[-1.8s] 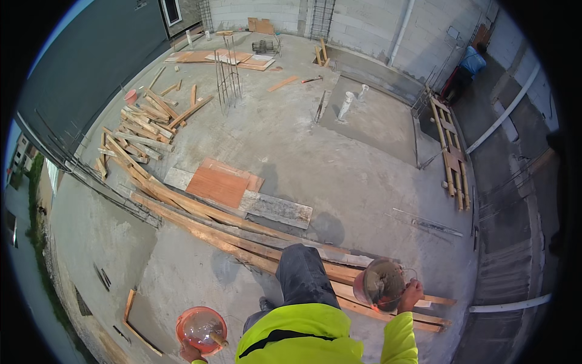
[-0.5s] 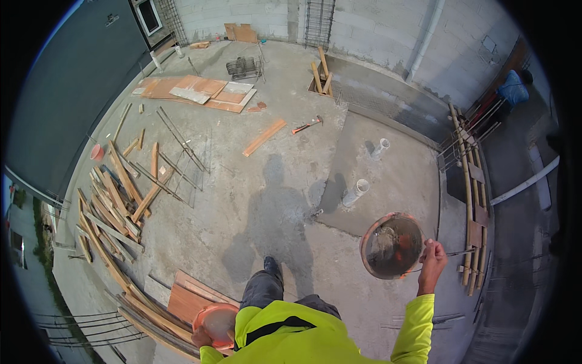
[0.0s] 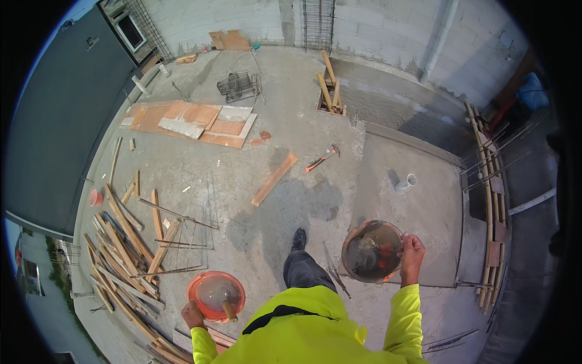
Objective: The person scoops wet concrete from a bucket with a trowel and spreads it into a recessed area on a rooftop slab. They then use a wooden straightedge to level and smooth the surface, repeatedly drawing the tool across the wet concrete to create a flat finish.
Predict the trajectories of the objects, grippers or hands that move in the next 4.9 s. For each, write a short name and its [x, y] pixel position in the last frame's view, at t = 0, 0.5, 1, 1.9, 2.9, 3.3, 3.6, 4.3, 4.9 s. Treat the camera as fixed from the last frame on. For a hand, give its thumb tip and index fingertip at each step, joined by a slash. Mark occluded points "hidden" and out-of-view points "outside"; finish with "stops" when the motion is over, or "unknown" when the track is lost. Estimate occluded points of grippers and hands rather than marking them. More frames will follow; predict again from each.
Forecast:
mortar-stained orange bucket: [373, 251] [353, 161] [352, 153] stops
orange water bucket: [216, 296] [234, 154] [279, 98] [302, 113] [296, 110] [288, 101] [281, 100] [286, 96] [286, 96]
wooden-handled trowel: [228, 309] [239, 154] [285, 91] [305, 103] [301, 102] [293, 94] [286, 98] [280, 100] [275, 102]
orange and black hammer: [322, 159] [322, 159] [322, 159] [322, 159] [322, 159] [322, 159] [322, 159] [322, 163] [328, 128]
left hand: [191, 300]/[197, 309] [214, 137]/[214, 143] [269, 81]/[270, 82] [296, 100]/[296, 100] [292, 99]/[291, 98] [282, 89]/[283, 90] [274, 88]/[273, 88] [306, 102]/[310, 101] [272, 103]/[273, 100]
right hand: [407, 232]/[402, 239] [369, 152]/[367, 154] [358, 150]/[359, 154] [312, 120]/[308, 120] [312, 104]/[309, 104] [320, 111]/[319, 115] [336, 157]/[338, 161] [318, 171]/[322, 172] [318, 126]/[320, 125]

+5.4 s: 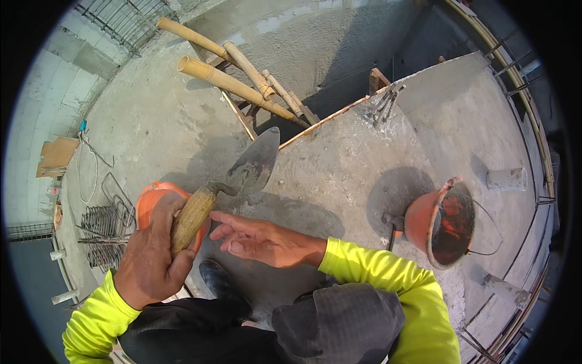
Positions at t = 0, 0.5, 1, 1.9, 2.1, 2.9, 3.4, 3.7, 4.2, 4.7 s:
mortar-stained orange bucket: [442, 223] [442, 223] [442, 223] [444, 219] [438, 223] [280, 167] [232, 164] [230, 177] [234, 177] [232, 162]
wooden-handled trowel: [221, 187] [365, 152] [303, 191] [435, 225] [440, 227] [302, 154] [246, 179] [262, 182] [257, 194] [244, 181]
left hand: [182, 255]/[175, 207] [273, 204]/[271, 188] [230, 131]/[232, 120] [418, 221]/[419, 212] [408, 219]/[417, 197] [235, 166]/[244, 132] [201, 173]/[202, 144] [211, 188]/[208, 154] [215, 190]/[214, 156] [201, 178]/[200, 150]
right hand: [228, 246]/[217, 237] [359, 166]/[362, 168] [310, 214]/[317, 204] [437, 249]/[439, 241] [443, 258]/[445, 241] [319, 192]/[312, 167] [268, 207]/[256, 184] [278, 203]/[277, 187] [264, 223]/[261, 205] [266, 201]/[258, 183]

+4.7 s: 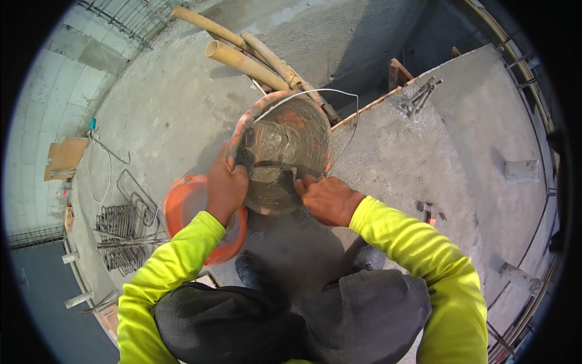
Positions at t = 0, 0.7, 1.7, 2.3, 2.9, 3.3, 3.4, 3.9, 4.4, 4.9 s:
mortar-stained orange bucket: [280, 151] [283, 164] [197, 129] [215, 125] [218, 126] [222, 127] [221, 125] [215, 121] [182, 122] [176, 128]
wooden-handled trowel: [289, 171] [289, 191] [311, 152] [244, 120] [240, 130] [252, 129] [251, 131] [238, 154] [312, 158] [318, 154]
left hand: [243, 170]/[240, 140] [253, 189]/[246, 151] [181, 159]/[183, 156] [198, 149]/[189, 131] [206, 144]/[196, 123] [205, 144]/[196, 121] [205, 144]/[196, 122] [196, 137]/[191, 128] [167, 141]/[171, 141] [165, 150]/[170, 152]
right hand: [314, 192]/[304, 174] [307, 215]/[296, 197] [320, 182]/[321, 157] [277, 147]/[263, 125] [260, 141]/[260, 136] [267, 144]/[260, 132] [267, 148]/[258, 135] [252, 161]/[245, 151] [319, 185]/[319, 165] [330, 186]/[327, 161]

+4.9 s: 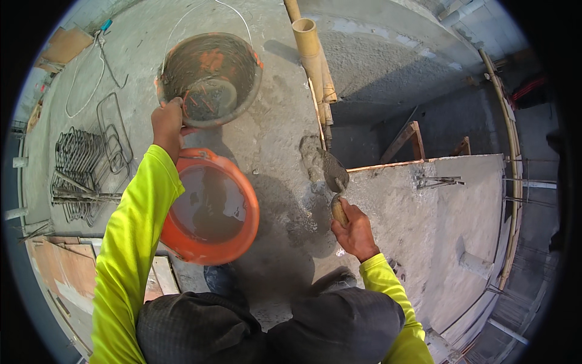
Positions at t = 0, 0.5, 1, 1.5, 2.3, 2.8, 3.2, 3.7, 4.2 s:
mortar-stained orange bucket: [209, 81] [202, 86] [201, 88] [200, 89] [198, 86] [235, 75] [267, 91] [257, 86] [272, 76]
wooden-handled trowel: [338, 187] [338, 143] [336, 125] [326, 139] [322, 143] [352, 173] [283, 74] [274, 88] [287, 72]
left hand: [180, 98]/[182, 101] [173, 103]/[175, 109] [170, 107]/[171, 113] [169, 107]/[167, 113] [166, 107]/[167, 112] [194, 91]/[195, 94] [230, 100]/[222, 88] [218, 104]/[211, 86] [226, 104]/[221, 86]
right hand: [336, 221]/[343, 197] [352, 154]/[350, 138] [354, 136]/[352, 121] [342, 141]/[341, 133] [334, 153]/[333, 140] [367, 214]/[366, 192] [297, 106]/[294, 93] [298, 115]/[291, 97] [307, 109]/[298, 84]

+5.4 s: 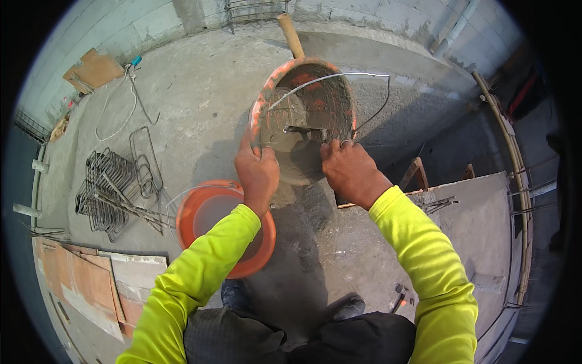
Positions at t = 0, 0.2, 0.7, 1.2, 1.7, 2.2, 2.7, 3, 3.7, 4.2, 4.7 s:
mortar-stained orange bucket: [303, 118] [303, 119] [312, 129] [317, 149] [324, 157] [310, 145] [277, 132] [284, 137] [295, 138] [299, 138] [313, 148]
wooden-handled trowel: [316, 133] [320, 107] [331, 131] [323, 170] [318, 184] [356, 209] [382, 218] [395, 212] [374, 230] [396, 237] [398, 219]
left hand: [266, 150]/[256, 124] [267, 151]/[257, 123] [277, 154]/[269, 124] [277, 161]/[278, 129] [279, 168]/[281, 139] [274, 159]/[270, 141] [243, 150]/[242, 153] [251, 154]/[249, 159] [258, 156]/[256, 161] [260, 157]/[259, 161] [271, 165]/[272, 158]
right hand: [336, 166]/[335, 151] [333, 152]/[335, 137] [336, 163]/[337, 158] [332, 183]/[325, 173] [330, 197]/[321, 182] [379, 224]/[367, 208] [405, 229]/[393, 217] [415, 224]/[404, 213] [384, 253]/[384, 234] [396, 257]/[399, 242] [395, 252]/[403, 231]

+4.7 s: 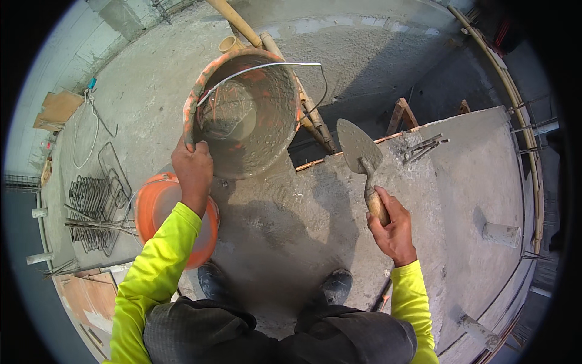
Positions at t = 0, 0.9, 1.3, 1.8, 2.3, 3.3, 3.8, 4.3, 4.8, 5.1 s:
mortar-stained orange bucket: [243, 113] [278, 105] [286, 108] [285, 124] [301, 135] [233, 107] [224, 106] [215, 110] [226, 112] [239, 119]
wooden-handled trowel: [367, 173] [309, 90] [311, 114] [287, 153] [295, 169] [376, 169] [363, 186] [333, 194] [305, 217] [303, 188]
left hand: [199, 145]/[201, 138] [233, 138]/[220, 105] [241, 138]/[237, 103] [239, 142]/[243, 104] [245, 148]/[245, 119] [195, 133]/[194, 135] [187, 135]/[186, 137] [181, 138]/[178, 142] [188, 141]/[189, 137] [199, 146]/[199, 130]
right hand: [371, 215]/[377, 187] [326, 145]/[318, 114] [316, 147]/[317, 126] [298, 167]/[292, 152] [312, 183]/[301, 165] [401, 192]/[385, 171] [366, 220]/[369, 198] [344, 222]/[347, 202] [315, 248]/[317, 224] [321, 237]/[319, 204]

